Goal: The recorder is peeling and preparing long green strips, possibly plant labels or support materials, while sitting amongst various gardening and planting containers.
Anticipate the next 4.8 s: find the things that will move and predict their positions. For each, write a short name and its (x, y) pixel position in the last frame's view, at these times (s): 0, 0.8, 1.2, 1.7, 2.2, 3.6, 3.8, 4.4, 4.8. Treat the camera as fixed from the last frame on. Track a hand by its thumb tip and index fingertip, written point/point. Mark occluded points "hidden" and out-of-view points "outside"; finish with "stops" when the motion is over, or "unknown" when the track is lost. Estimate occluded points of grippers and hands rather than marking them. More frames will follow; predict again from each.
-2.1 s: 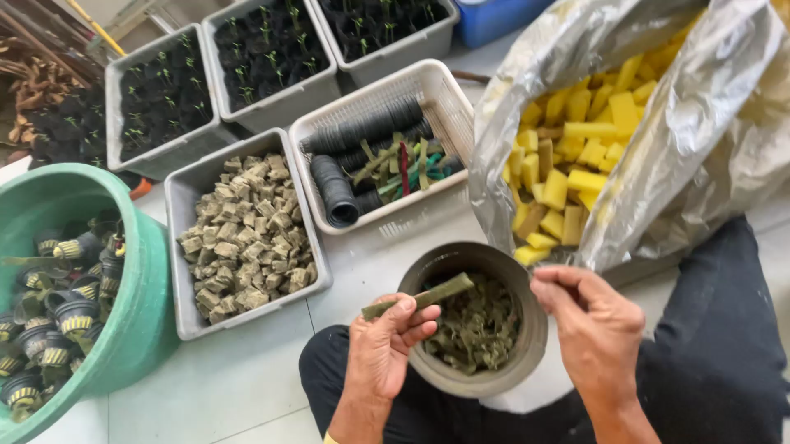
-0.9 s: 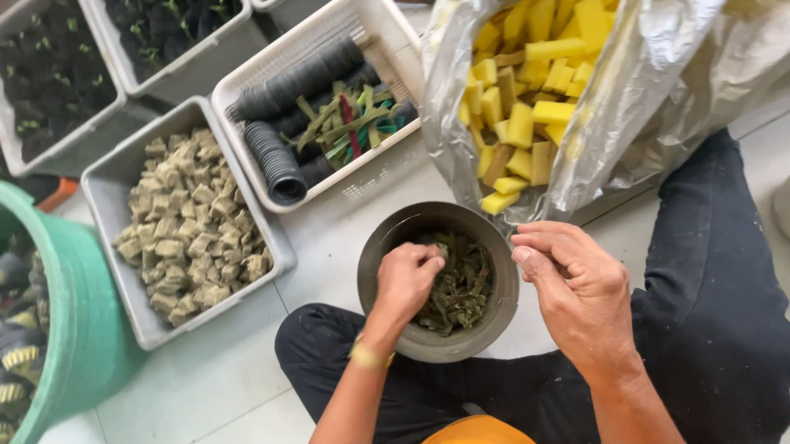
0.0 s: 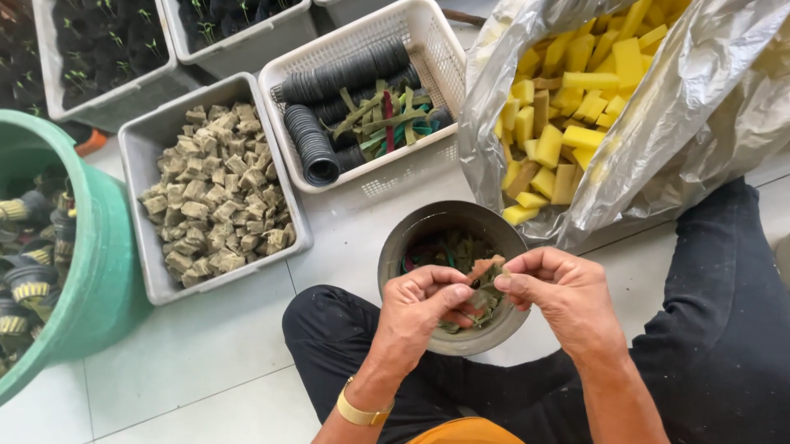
left hand: (461, 286)/(468, 280) (465, 286)/(469, 280) (469, 296)/(470, 285) (467, 294)/(466, 294) (462, 299)/(462, 295) (469, 315)/(481, 291) (464, 323)/(477, 304) (453, 314)/(458, 291) (464, 283)/(462, 276)
right hand: (506, 279)/(508, 270) (505, 266)/(500, 248) (509, 257)/(508, 246) (514, 257)/(514, 247) (522, 264)/(515, 260) (487, 260)/(483, 251) (528, 239)/(526, 235) (501, 260)/(493, 258) (486, 275)/(478, 276)

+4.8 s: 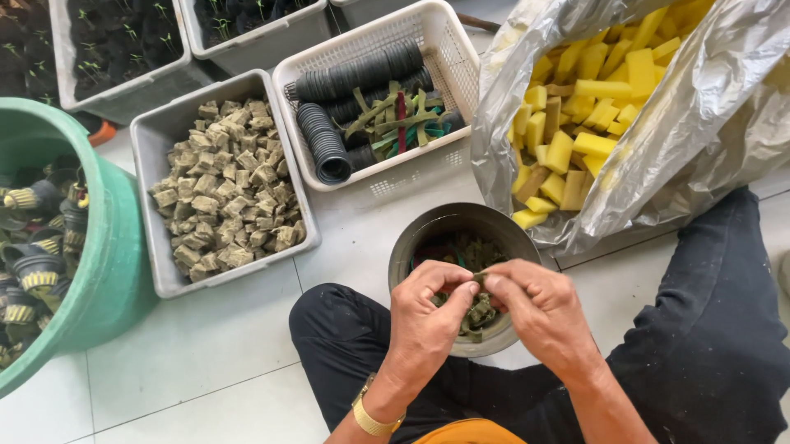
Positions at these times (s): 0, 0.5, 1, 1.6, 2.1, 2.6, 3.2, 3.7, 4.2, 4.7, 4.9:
olive green fabric strip: (479, 289) (469, 302) (458, 278) (470, 278) (463, 270) (463, 273) (481, 286) (467, 278) (469, 276) (463, 283) (461, 276)
left hand: (473, 286)/(470, 279) (453, 269)/(455, 265) (469, 275)/(478, 268) (469, 283)/(488, 274) (445, 269)/(461, 251) (449, 272)/(457, 261) (468, 284)/(467, 272) (454, 276)/(454, 268) (458, 278)/(456, 271) (472, 285)/(467, 274) (468, 281)/(465, 269)
right hand: (493, 280)/(485, 280) (494, 298)/(488, 279) (484, 286)/(483, 277) (490, 286)/(490, 265) (496, 281)/(503, 259) (525, 261)/(526, 260) (529, 268)/(521, 268) (514, 280)/(513, 276) (519, 268)/(521, 266) (515, 271)/(510, 269) (509, 283)/(510, 268)

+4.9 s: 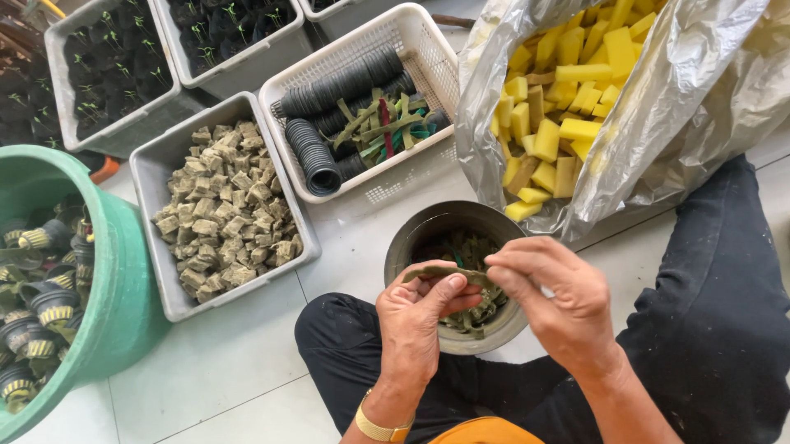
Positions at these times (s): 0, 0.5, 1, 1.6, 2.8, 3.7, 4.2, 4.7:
olive green fabric strip: (448, 273) (459, 284) (446, 276) (468, 271) (430, 261) (413, 254) (501, 267) (511, 291)
left hand: (456, 277)/(453, 265) (468, 286)/(474, 274) (464, 287)/(469, 275) (472, 289)/(478, 283) (444, 272)/(449, 258) (435, 267)/(436, 259) (479, 308)/(487, 296) (455, 286)/(467, 286)
right hand: (495, 275)/(494, 260) (488, 282)/(490, 278) (484, 282)/(485, 272) (489, 284)/(491, 273) (485, 292)/(485, 264) (511, 277)/(509, 277) (512, 259)/(508, 252) (540, 264)/(526, 255)

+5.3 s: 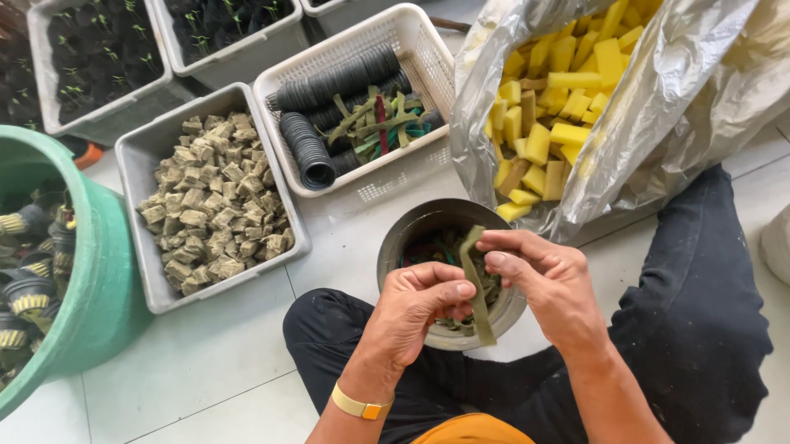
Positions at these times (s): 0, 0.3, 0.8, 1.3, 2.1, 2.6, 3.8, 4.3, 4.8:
olive green fabric strip: (474, 284) (469, 272) (439, 247) (410, 250) (444, 228) (429, 244) (428, 220) (421, 235) (354, 116)
left hand: (466, 288)/(469, 283) (461, 275)/(460, 271) (442, 255)/(442, 252) (427, 259)/(431, 257) (418, 267)/(422, 269) (437, 245)/(447, 252) (430, 231)/(433, 226) (408, 220)/(420, 218) (385, 172)/(371, 155)
right hand: (495, 258)/(485, 240) (482, 279)/(479, 274) (466, 276)/(466, 264) (440, 255)/(441, 235) (490, 207)/(482, 198) (454, 243)/(451, 220) (466, 246)/(472, 222) (459, 261)/(458, 248) (484, 244)/(487, 239)

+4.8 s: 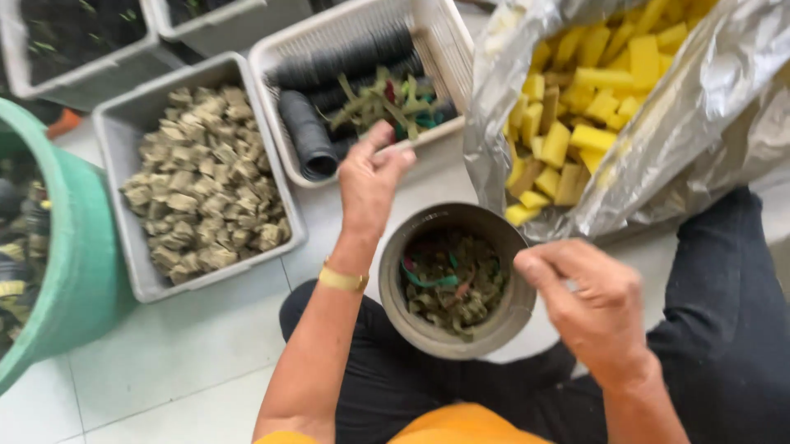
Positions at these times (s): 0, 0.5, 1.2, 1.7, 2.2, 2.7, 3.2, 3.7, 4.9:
teal green fabric strip: (433, 281) (468, 249) (495, 336) (466, 340) (478, 335) (456, 303) (455, 300) (450, 302) (486, 326)
left hand: (408, 153)/(392, 129) (453, 253)/(451, 251) (496, 288)/(501, 287) (485, 282)/(498, 264) (486, 283)/(497, 270) (457, 248)/(462, 239) (467, 250)/(474, 249) (436, 240)/(446, 237) (473, 266)/(475, 260)
right hand: (527, 260)/(530, 255) (545, 244)/(547, 241) (521, 255)/(517, 260) (494, 272)/(502, 261) (514, 267)/(516, 262) (490, 279)/(495, 247) (495, 265)/(497, 258) (491, 271)/(503, 255) (507, 267)/(508, 256)

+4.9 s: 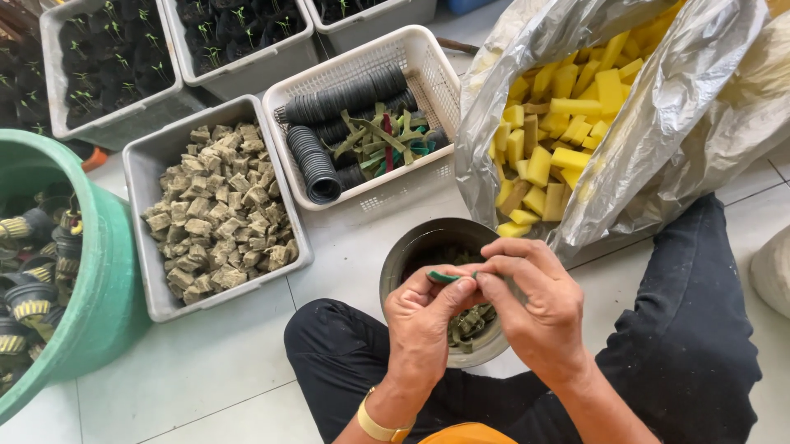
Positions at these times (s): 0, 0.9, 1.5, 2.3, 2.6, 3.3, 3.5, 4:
teal green fabric strip: (449, 279) (462, 285) (460, 291) (490, 280) (497, 276) (480, 318) (483, 309) (485, 306)
left hand: (460, 279)/(461, 273) (439, 293)/(443, 289) (434, 301)/(435, 295) (467, 322)/(474, 309) (466, 309)/(462, 275) (469, 286)/(470, 276) (451, 270)/(450, 263) (465, 281)/(464, 280)
right hand: (487, 275)/(486, 264) (517, 260)/(518, 245) (508, 268)/(496, 262) (506, 267)/(496, 268) (522, 263)/(512, 251) (479, 310)/(484, 314) (490, 300)/(491, 300) (489, 297)/(492, 280)

